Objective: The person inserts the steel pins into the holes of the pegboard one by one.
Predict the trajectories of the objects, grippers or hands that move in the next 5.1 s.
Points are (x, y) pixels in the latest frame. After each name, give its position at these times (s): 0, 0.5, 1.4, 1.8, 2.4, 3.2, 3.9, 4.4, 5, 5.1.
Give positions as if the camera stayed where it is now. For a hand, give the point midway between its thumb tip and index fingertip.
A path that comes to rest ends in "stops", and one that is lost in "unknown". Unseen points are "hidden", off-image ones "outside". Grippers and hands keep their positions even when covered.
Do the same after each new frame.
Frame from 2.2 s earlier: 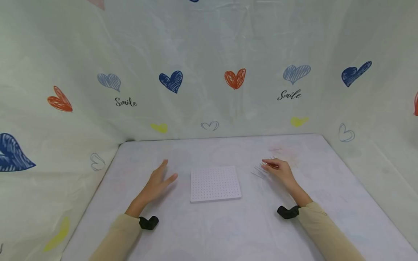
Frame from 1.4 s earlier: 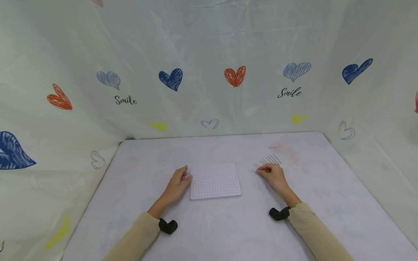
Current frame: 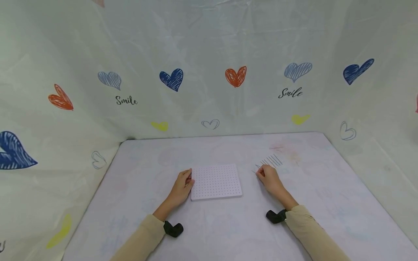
thin steel pin: (255, 173) (255, 173) (255, 173) (256, 173) (257, 168) (237, 168) (216, 171) (207, 174) stops
right hand: (257, 175) (257, 175) (258, 176) (258, 174) (256, 168) (236, 165) (216, 169) (206, 173) (203, 175) (203, 176)

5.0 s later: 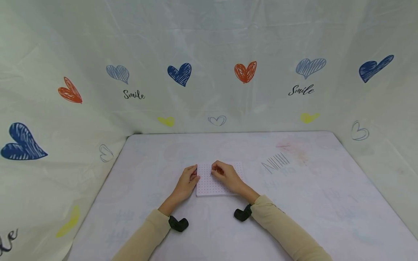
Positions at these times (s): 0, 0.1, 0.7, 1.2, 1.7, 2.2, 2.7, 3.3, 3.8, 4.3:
right hand: (209, 172) (209, 173) (213, 172) (226, 166) (243, 161) (261, 162) (268, 165) (266, 167) stops

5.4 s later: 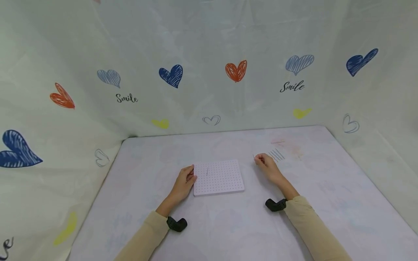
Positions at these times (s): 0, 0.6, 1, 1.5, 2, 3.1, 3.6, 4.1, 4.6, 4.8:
thin steel pin: (255, 159) (232, 165) (218, 169) (211, 172) stops
right hand: (254, 160) (232, 163) (218, 168) (211, 170) (208, 172) (235, 159) (252, 156) (262, 160) stops

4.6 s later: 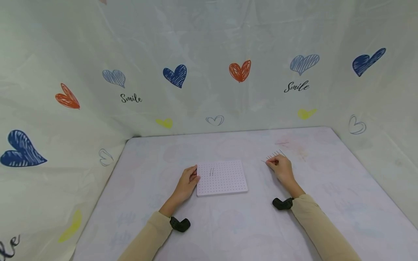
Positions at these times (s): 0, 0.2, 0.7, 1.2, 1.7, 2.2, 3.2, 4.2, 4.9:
thin steel pin: (266, 162) (266, 162) (266, 162) (265, 162) (262, 158) (247, 162) (218, 170) stops
right hand: (267, 163) (267, 163) (267, 163) (267, 164) (262, 160) (246, 159) (218, 169) (215, 172) (235, 164)

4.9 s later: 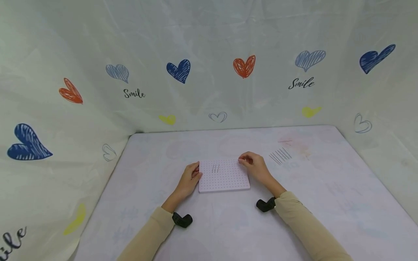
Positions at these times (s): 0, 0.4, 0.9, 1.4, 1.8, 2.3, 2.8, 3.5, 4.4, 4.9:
right hand: (238, 161) (248, 157) (261, 155) (271, 156) (274, 158) (274, 159) (274, 160) (274, 160) stops

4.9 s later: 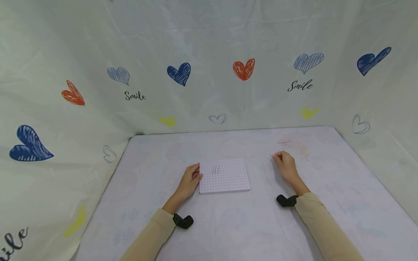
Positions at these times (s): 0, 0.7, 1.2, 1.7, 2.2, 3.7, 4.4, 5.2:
thin steel pin: (272, 156) (268, 158) (262, 158) (253, 160) (243, 161) (223, 168) stops
right hand: (275, 158) (268, 155) (262, 155) (255, 157) (245, 158) (224, 167) stops

